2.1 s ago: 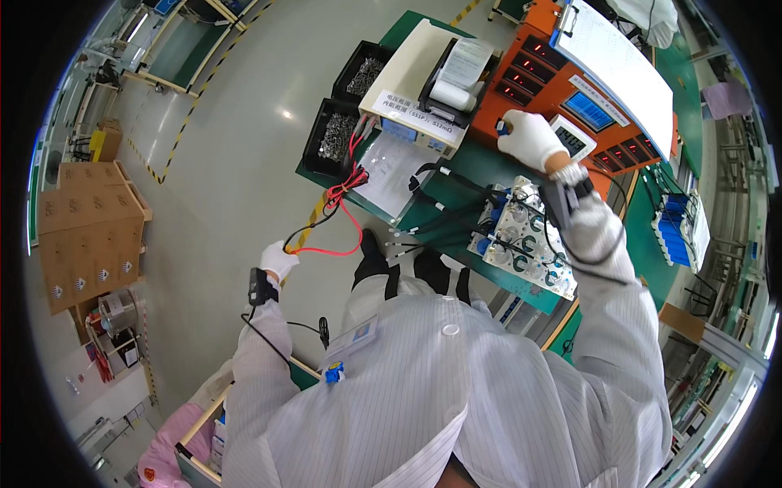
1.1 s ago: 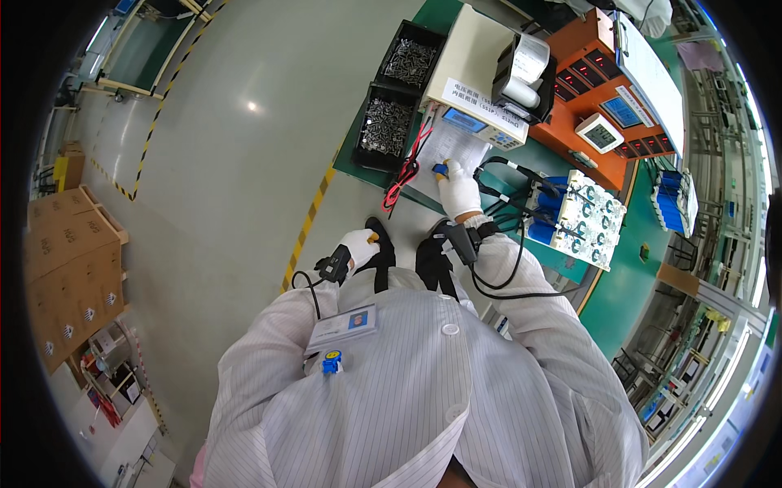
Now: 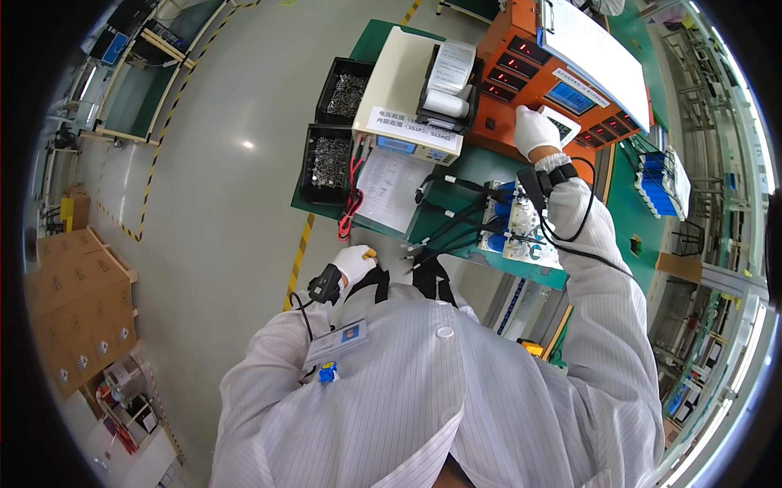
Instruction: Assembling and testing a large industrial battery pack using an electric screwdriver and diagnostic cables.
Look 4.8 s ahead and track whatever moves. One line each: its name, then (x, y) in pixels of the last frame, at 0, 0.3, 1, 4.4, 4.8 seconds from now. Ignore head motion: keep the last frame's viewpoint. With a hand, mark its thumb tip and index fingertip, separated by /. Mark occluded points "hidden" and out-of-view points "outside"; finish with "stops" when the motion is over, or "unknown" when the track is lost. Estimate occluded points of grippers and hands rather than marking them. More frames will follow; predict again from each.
small blue stamp: (483, 126) (510, 108) stops
thin dark pen: hidden hidden (560, 137) (580, 154) (602, 182)
left hand: (374, 262)/(371, 256) (382, 245)/(378, 250) (356, 226)/(353, 236) (375, 215)/(374, 233) (372, 220)/(368, 232)
right hand: (521, 124)/(522, 121) (570, 140)/(569, 141) (570, 151)/(568, 150) (596, 170)/(595, 169) (602, 180)/(601, 181)

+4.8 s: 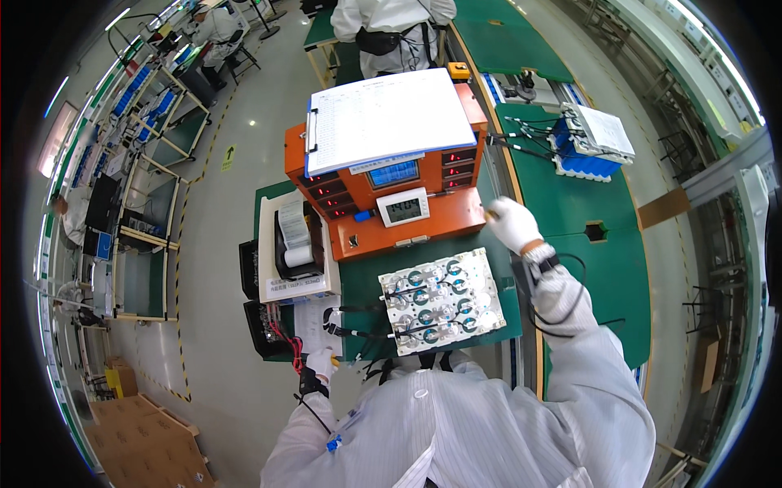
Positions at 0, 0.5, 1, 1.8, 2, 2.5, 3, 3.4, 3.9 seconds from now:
paper form in clear plastic sleeve: (315, 325) (315, 325) (323, 325) (363, 403) (396, 386) (464, 309) (443, 300) stops
left hand: (331, 347)/(335, 356) (329, 350)/(335, 359) (341, 354)/(333, 341) (374, 414)/(372, 405) (424, 435)/(424, 411) (400, 365)/(390, 339) (379, 346)/(378, 339) (382, 347)/(370, 318) (375, 292)/(385, 294)
right hand: (490, 213)/(493, 214) (525, 414)/(522, 396) (524, 392)/(533, 374) (400, 430)/(401, 400) (442, 383)/(438, 375) (522, 292)/(514, 287) (478, 285)/(496, 264) (489, 282)/(501, 266) (489, 268)/(485, 280)

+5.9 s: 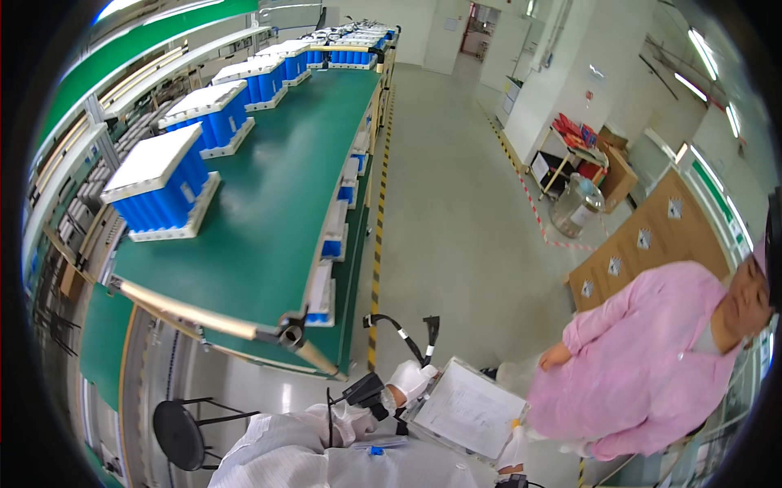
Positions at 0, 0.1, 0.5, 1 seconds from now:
paper form in clear plastic sleeve: (470, 409) (459, 379) (480, 241) (414, 85)
blue and white battery pack with black cables: (466, 414) (457, 383) (479, 237) (416, 89)
left hand: (420, 368)/(411, 382) (426, 339)/(415, 354) (444, 199)/(438, 216) (378, 52)/(376, 60)
right hand: (503, 421)/(493, 414) (506, 397)/(497, 391) (520, 250)/(505, 250) (457, 84)/(441, 86)

